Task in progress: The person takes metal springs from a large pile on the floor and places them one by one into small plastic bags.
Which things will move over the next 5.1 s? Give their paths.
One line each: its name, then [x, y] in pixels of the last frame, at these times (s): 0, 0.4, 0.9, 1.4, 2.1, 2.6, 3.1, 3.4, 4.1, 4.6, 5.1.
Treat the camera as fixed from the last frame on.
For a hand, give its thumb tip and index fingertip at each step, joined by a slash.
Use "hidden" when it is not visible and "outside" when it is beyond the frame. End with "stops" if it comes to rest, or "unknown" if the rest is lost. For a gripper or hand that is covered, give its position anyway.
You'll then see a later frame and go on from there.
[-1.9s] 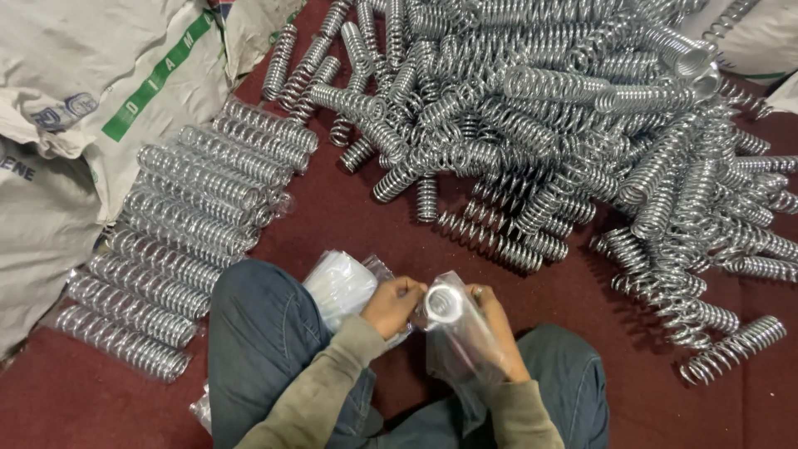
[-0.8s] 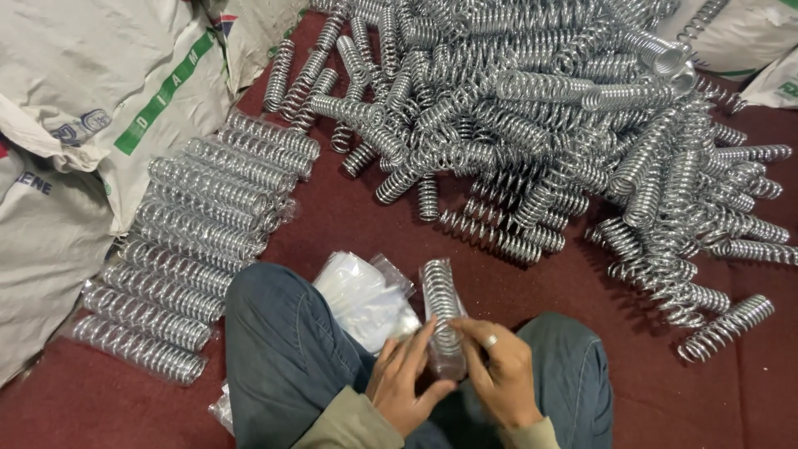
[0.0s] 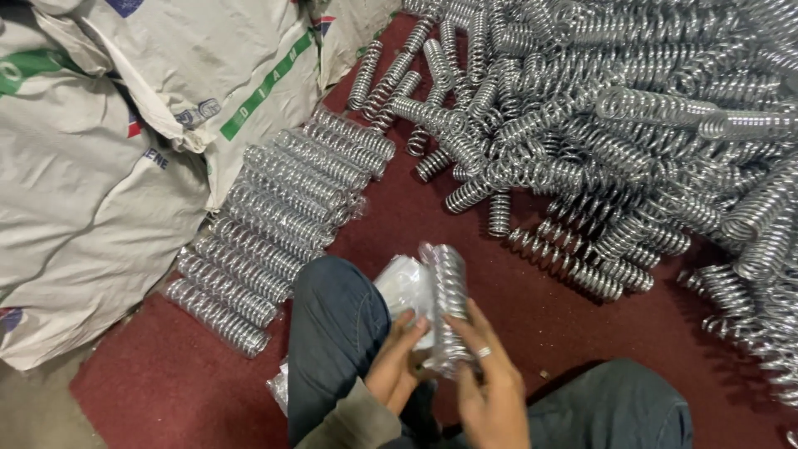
chrome coil spring: [449, 306] [266, 190] [282, 200] stops
small clear plastic bag: [449, 306] [266, 190] [282, 200] stops
chrome coil spring: [565, 264] [565, 264] [540, 289] [471, 311] [515, 303] [508, 318] stops
small clear plastic bag: hidden hidden hidden [426, 287] [452, 311] [470, 383] [480, 424] [482, 447] [495, 349] [522, 311] [512, 312]
left hand: [420, 318]/[417, 307] [293, 200]/[241, 207] [397, 252]/[389, 244] [406, 261]/[409, 255] [466, 278]/[467, 268] [458, 327]/[468, 317] [515, 380]/[516, 369] [491, 385]/[498, 397] [490, 295]/[490, 298] [487, 326]/[493, 297] [509, 360]/[488, 308]
right hand: [468, 371]/[458, 320] [515, 319]/[537, 281] [521, 314]/[541, 269] [471, 343]/[478, 286] [486, 313]/[506, 287] [523, 340]/[515, 346] [529, 375]/[530, 374] [538, 367]/[525, 383] [529, 309]/[523, 305] [521, 332]/[519, 318] [501, 365]/[512, 320]

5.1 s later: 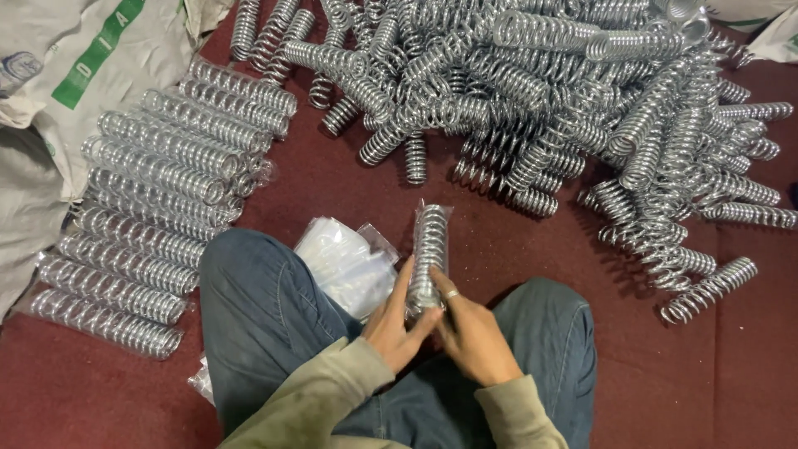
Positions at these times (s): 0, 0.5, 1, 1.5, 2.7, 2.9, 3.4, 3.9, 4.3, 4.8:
chrome coil spring: [429, 259] [440, 328] [337, 293] [107, 220] [114, 240] stops
small clear plastic bag: [429, 259] [439, 328] [336, 294] [107, 220] [114, 240] stops
chrome coil spring: [505, 187] [505, 187] [505, 187] [492, 194] [421, 261] [423, 271] stops
small clear plastic bag: hidden hidden hidden hidden [339, 253] [341, 255] [421, 402] [379, 387] [435, 345] [447, 288]
left hand: [438, 306]/[414, 259] [463, 310]/[459, 313] [340, 296]/[349, 283] [157, 223]/[96, 236] [312, 230]/[318, 224] [332, 235]/[350, 232] [438, 355]/[441, 342] [380, 296]/[389, 329] [411, 270]/[415, 254] [415, 278]/[408, 251]
right hand: [431, 313]/[437, 267] [457, 316]/[468, 301] [390, 341]/[369, 292] [472, 228]/[474, 183] [409, 276]/[421, 237] [411, 292]/[442, 230] [449, 344]/[451, 341] [427, 351]/[422, 341] [460, 251]/[454, 239] [434, 245]/[432, 231]

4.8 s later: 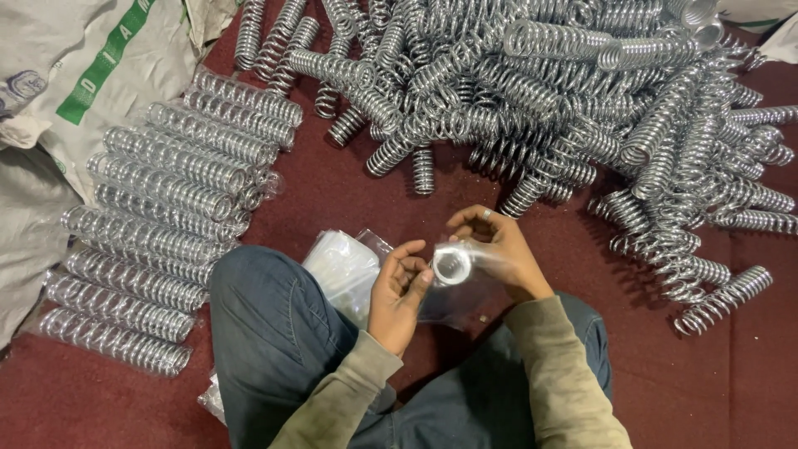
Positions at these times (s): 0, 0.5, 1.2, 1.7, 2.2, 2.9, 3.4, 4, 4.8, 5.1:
chrome coil spring: [446, 267] [442, 280] [446, 263] [451, 359] [425, 321] [125, 211] [102, 258] stops
small clear plastic bag: [464, 284] [438, 289] [449, 255] [452, 368] [424, 325] [125, 211] [102, 258] stops
chrome coil spring: [535, 183] [535, 183] [535, 183] [535, 183] [535, 183] [533, 189] [469, 251] [443, 277] [453, 294] [453, 294]
small clear plastic bag: hidden hidden hidden hidden hidden hidden [350, 270] [389, 255] [403, 444] outside
left hand: [431, 274]/[424, 247] [411, 293]/[412, 280] [453, 311]/[430, 275] [479, 328]/[484, 321] [416, 330]/[404, 304] [179, 220]/[122, 224] [347, 262]/[327, 241] [373, 247]/[376, 233] [409, 359]/[424, 373] [371, 369]/[397, 384]
right hand: [450, 241]/[448, 227] [441, 278]/[445, 268] [433, 334]/[459, 277] [456, 349]/[455, 341] [462, 340]/[435, 300] [513, 196]/[553, 196] [436, 253]/[457, 245] [412, 287]/[454, 239] [431, 416]/[430, 374] outside/[388, 445]

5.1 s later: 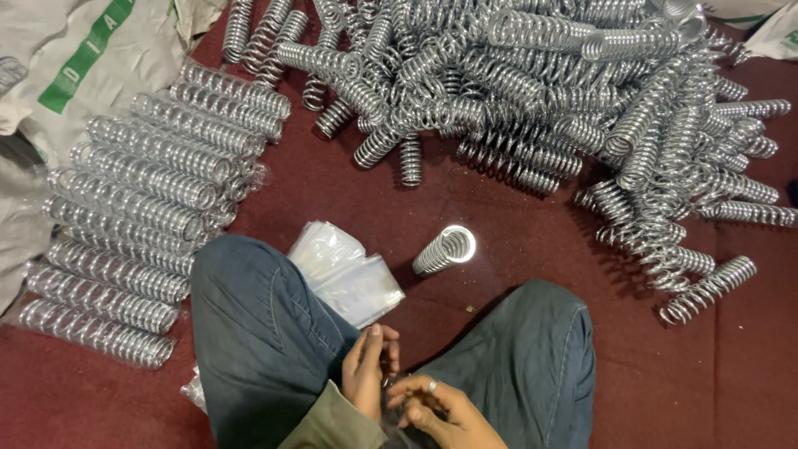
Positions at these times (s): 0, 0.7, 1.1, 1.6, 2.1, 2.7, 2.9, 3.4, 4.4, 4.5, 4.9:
small clear plastic bag: [397, 418] [449, 416] [413, 408] [411, 389] [446, 397] [391, 355] [434, 316] [424, 307] [458, 248] [462, 249] [434, 232]
left hand: [374, 328]/[398, 342] [426, 427]/[436, 408] [425, 391]/[429, 380] [378, 375]/[383, 380] [407, 344]/[424, 361] [409, 278]/[414, 292] [443, 244]/[444, 250] [420, 253]/[421, 259] [409, 269]/[406, 258] [424, 284]/[419, 250] [441, 296]/[417, 262]
right hand: [407, 401]/[391, 394] [466, 392]/[457, 375] [452, 438]/[437, 326] [478, 333]/[470, 329] [472, 328]/[465, 336] [448, 307]/[443, 308] [478, 247]/[478, 247] [445, 254]/[451, 251] [445, 275]/[456, 251] [449, 278]/[457, 255] [420, 321]/[445, 262]

